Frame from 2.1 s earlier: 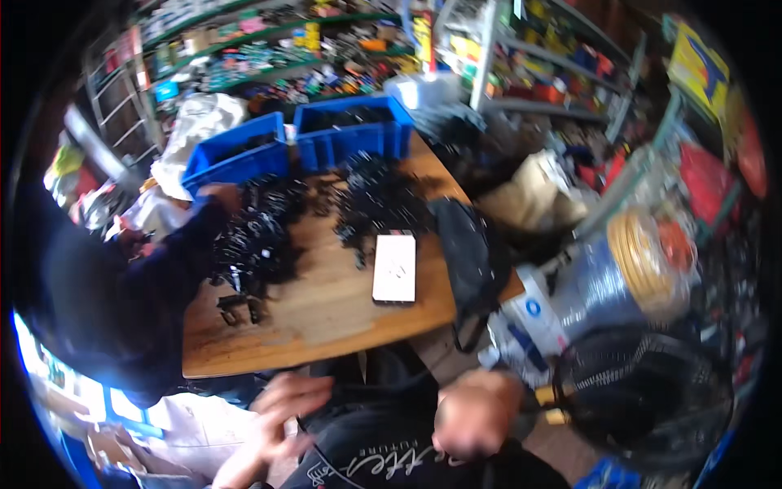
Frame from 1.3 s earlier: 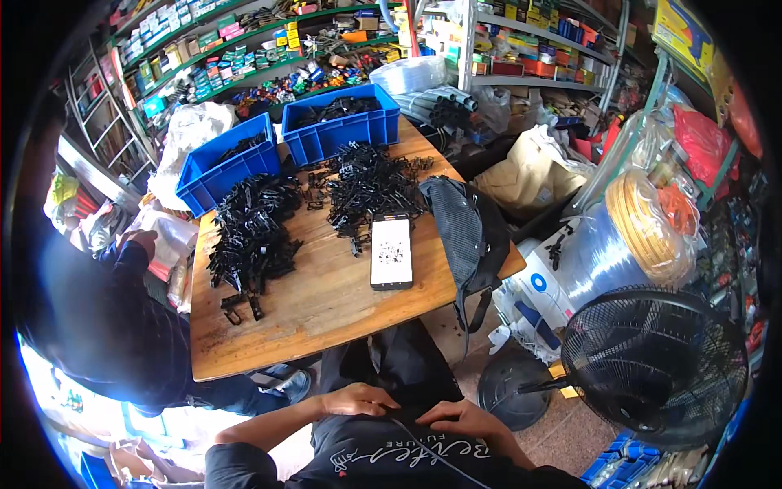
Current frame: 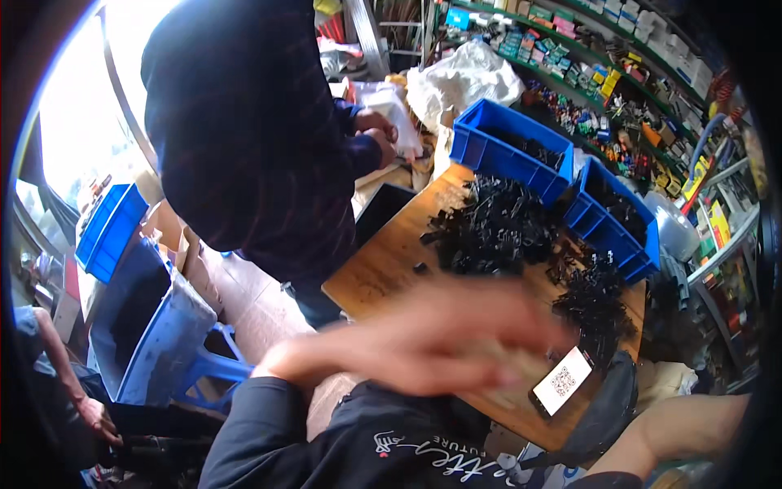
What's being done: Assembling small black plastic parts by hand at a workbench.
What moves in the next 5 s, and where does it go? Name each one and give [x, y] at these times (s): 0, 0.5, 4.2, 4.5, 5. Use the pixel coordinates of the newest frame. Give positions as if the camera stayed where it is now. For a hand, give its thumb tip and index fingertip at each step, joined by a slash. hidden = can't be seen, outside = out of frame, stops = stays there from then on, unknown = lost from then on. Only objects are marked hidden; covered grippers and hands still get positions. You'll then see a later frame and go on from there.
left hand: [507, 384]/[552, 339] [513, 318]/[551, 304] [510, 370]/[517, 366] stops

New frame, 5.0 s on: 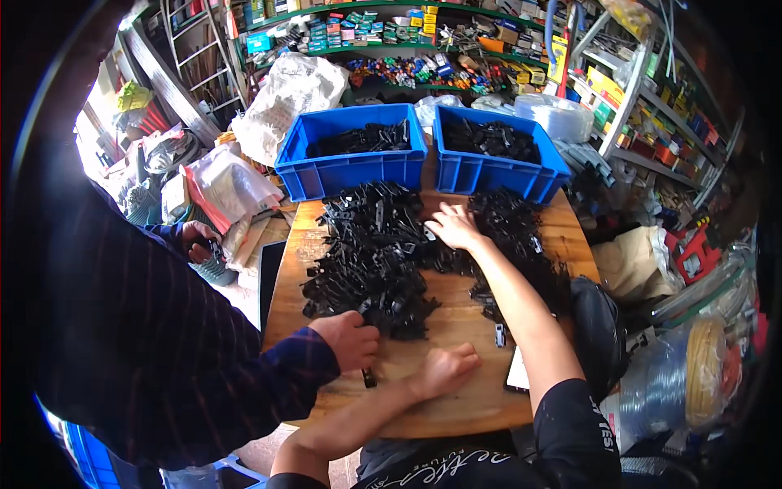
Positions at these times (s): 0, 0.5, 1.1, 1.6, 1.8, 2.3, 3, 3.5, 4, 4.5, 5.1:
bunch of long black plastic parts: hidden hidden hidden [445, 307] [442, 325] [428, 324] [435, 331] [431, 317] [451, 335] [443, 334] [435, 339]
small black plastic clip: hidden hidden hidden [474, 340] [470, 343] [466, 342] [475, 326] [482, 312] [472, 336] [461, 332] [462, 341]
left hand: [471, 370]/[476, 363] [461, 354]/[465, 350] [465, 326]/[474, 317] [442, 315]/[453, 299] [438, 333]/[442, 316] [432, 323]/[436, 317] [442, 331]/[444, 319] [428, 330]/[434, 302] [444, 344]/[453, 318] [443, 334]/[444, 320] [443, 346]/[444, 330]
right hand: [428, 224]/[433, 216] [502, 357]/[500, 340] [450, 403]/[453, 402] [451, 404]/[453, 399] [464, 360]/[472, 352] [470, 332]/[472, 329] [460, 324]/[474, 305] [472, 331]/[481, 323] [465, 352]/[473, 330] [461, 347]/[451, 326] [471, 343]/[467, 335]

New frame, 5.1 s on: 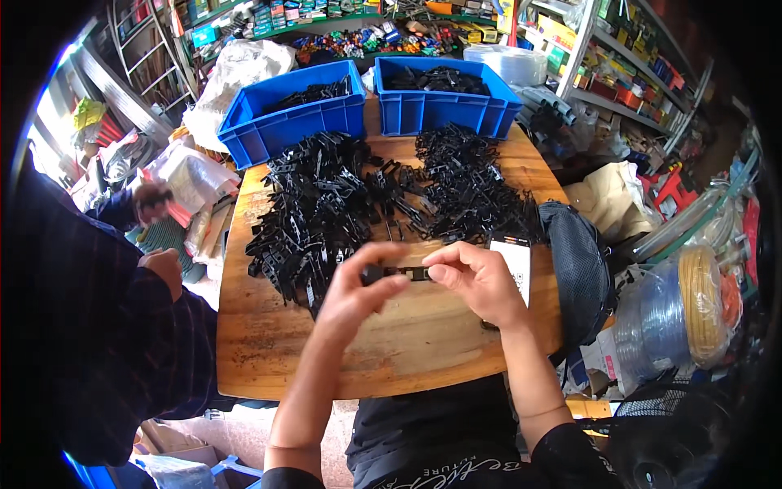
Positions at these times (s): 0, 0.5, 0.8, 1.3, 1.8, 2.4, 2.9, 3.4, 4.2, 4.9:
bunch of long black plastic parts: [389, 274] [384, 268] [382, 261] [395, 268] [395, 270] [400, 273] [364, 248] [357, 250] [407, 269] [344, 252]
small black plastic clip: [422, 274] [444, 262] [431, 259] [432, 255] [422, 261] [422, 266] hidden hidden hidden hidden
small black plastic clip: hidden hidden hidden hidden hidden hidden hidden [409, 231] [436, 258] hidden
left hand: [399, 281]/[398, 264] [395, 273]/[393, 257] [395, 270]/[393, 247] [412, 282]/[407, 255] [413, 274]/[405, 253] [414, 282]/[411, 253] [362, 251]/[359, 236] [366, 260]/[360, 224] [422, 283]/[418, 249] [317, 235]/[329, 231]
right hand: [430, 272]/[425, 266] [444, 266]/[446, 256] [444, 247]/[444, 249] [445, 244]/[449, 251] [430, 251]/[439, 257] [430, 253]/[439, 257] [436, 233]/[445, 217] [417, 240]/[421, 245] [447, 263]/[441, 273] [387, 248]/[381, 240]

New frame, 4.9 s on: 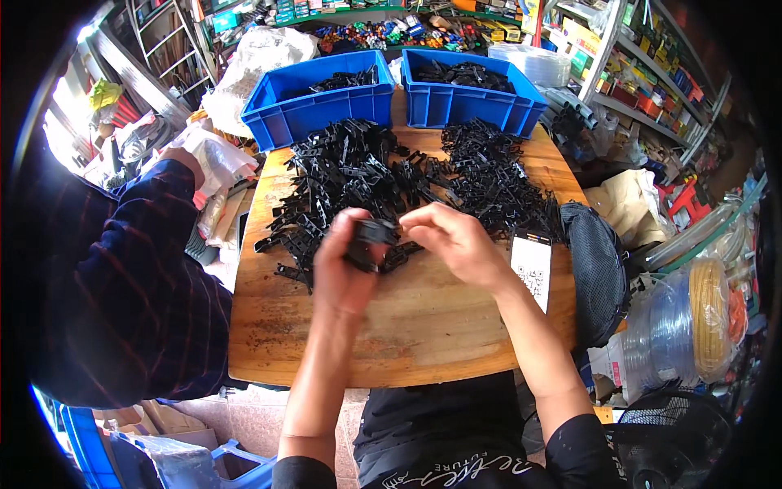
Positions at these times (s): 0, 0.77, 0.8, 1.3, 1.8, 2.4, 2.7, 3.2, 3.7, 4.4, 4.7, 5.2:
bunch of long black plastic parts: [373, 238] [396, 242] [397, 242] [398, 244] [403, 243] [417, 250] [417, 255] [397, 246] [400, 251] [386, 247] [385, 247] [353, 244]
small black plastic clip: hidden [468, 262] [467, 259] [463, 261] [457, 254] [447, 242] [442, 245] hidden hidden hidden hidden hidden
left hand: [347, 219]/[359, 216] [399, 240]/[398, 230] [401, 242]/[401, 230] [402, 247]/[404, 230] [408, 251]/[410, 230] [429, 260]/[426, 240] [434, 257]/[427, 238] [389, 238]/[393, 223] [391, 242]/[398, 230] [379, 239]/[384, 222] [380, 237]/[384, 219] [341, 218]/[348, 212]
right hand: [415, 237]/[410, 229] [478, 264]/[475, 251] [475, 265]/[471, 252] [472, 266]/[461, 247] [468, 269]/[463, 259] [456, 232]/[467, 229] [449, 234]/[460, 227] [553, 302]/[557, 289] [543, 328]/[544, 321] [511, 328]/[553, 282] [501, 322]/[550, 274] [418, 287]/[419, 264]

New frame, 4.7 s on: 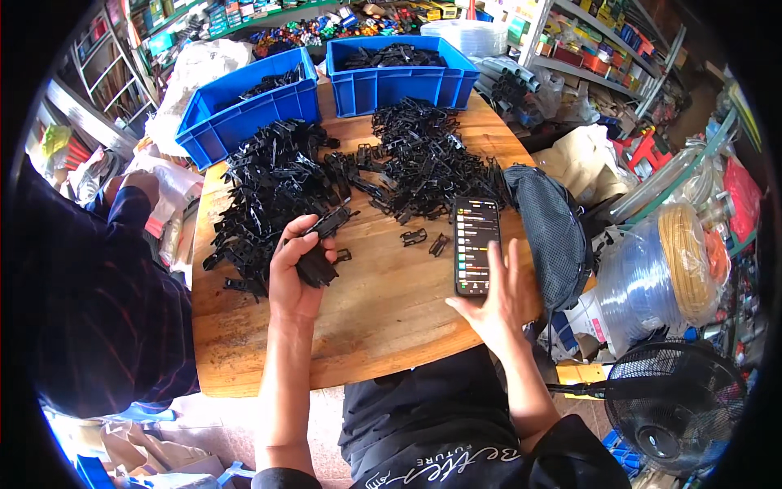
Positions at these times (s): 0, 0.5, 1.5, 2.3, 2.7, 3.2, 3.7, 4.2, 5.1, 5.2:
bunch of long black plastic parts: [319, 244] [289, 247] [327, 238] [279, 289] [289, 334] [313, 343] [314, 366] [315, 378] [415, 355] [416, 353]
small black plastic frame clip: [343, 256] [343, 256] [370, 292] [377, 297] [376, 300] [376, 300] [376, 300] [376, 300] hidden hidden
left hand: [312, 235]/[314, 216] [273, 223]/[279, 216] [328, 233]/[322, 218] [262, 265]/[264, 257] [267, 313]/[275, 304] [297, 328]/[303, 313] [303, 361]/[301, 341] [305, 369]/[298, 350] [420, 356]/[419, 345] [423, 353]/[423, 342]
right hand: [457, 300]/[499, 244] [363, 278]/[359, 256] [374, 289]/[375, 281] [377, 284]/[378, 280] [339, 254]/[331, 239] [367, 229]/[364, 215] [375, 399]/[382, 388] [387, 421]/[395, 411] [412, 205]/[401, 206] [413, 204]/[401, 205]

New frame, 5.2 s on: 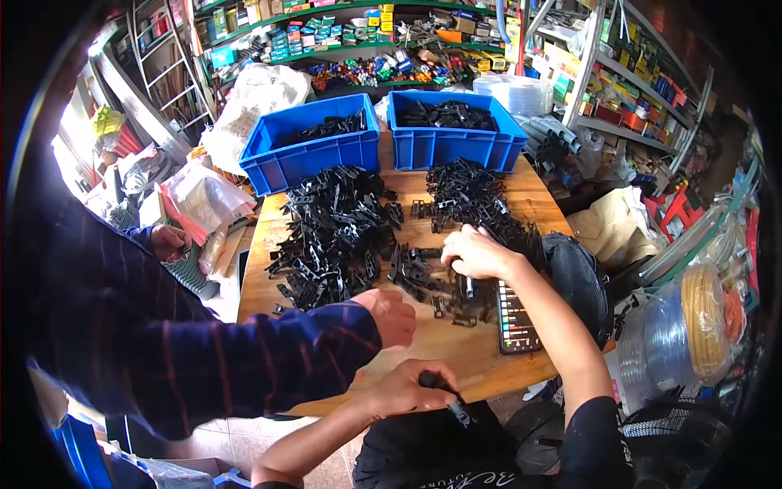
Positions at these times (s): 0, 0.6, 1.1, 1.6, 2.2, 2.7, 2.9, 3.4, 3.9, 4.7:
bunch of long black plastic parts: [446, 396] [455, 371] [457, 366] [457, 370] [455, 369] [444, 377] [448, 379] [458, 381] [457, 382] [456, 369]
left hand: [453, 397]/[454, 387] [462, 370]/[464, 364] [461, 367]/[465, 359] [462, 371]/[466, 365] [458, 370]/[464, 362] [450, 382]/[456, 372] [452, 384]/[459, 373] [458, 387]/[468, 375] [459, 390]/[469, 378] [458, 371]/[464, 364]
right hand: [459, 261]/[448, 260] [366, 169]/[372, 170] [372, 197]/[371, 191] [329, 173]/[332, 166] [379, 185]/[377, 178] [439, 246]/[427, 229] [430, 261]/[418, 244] [405, 292]/[397, 284] [411, 294]/[410, 291] [360, 306]/[361, 301]

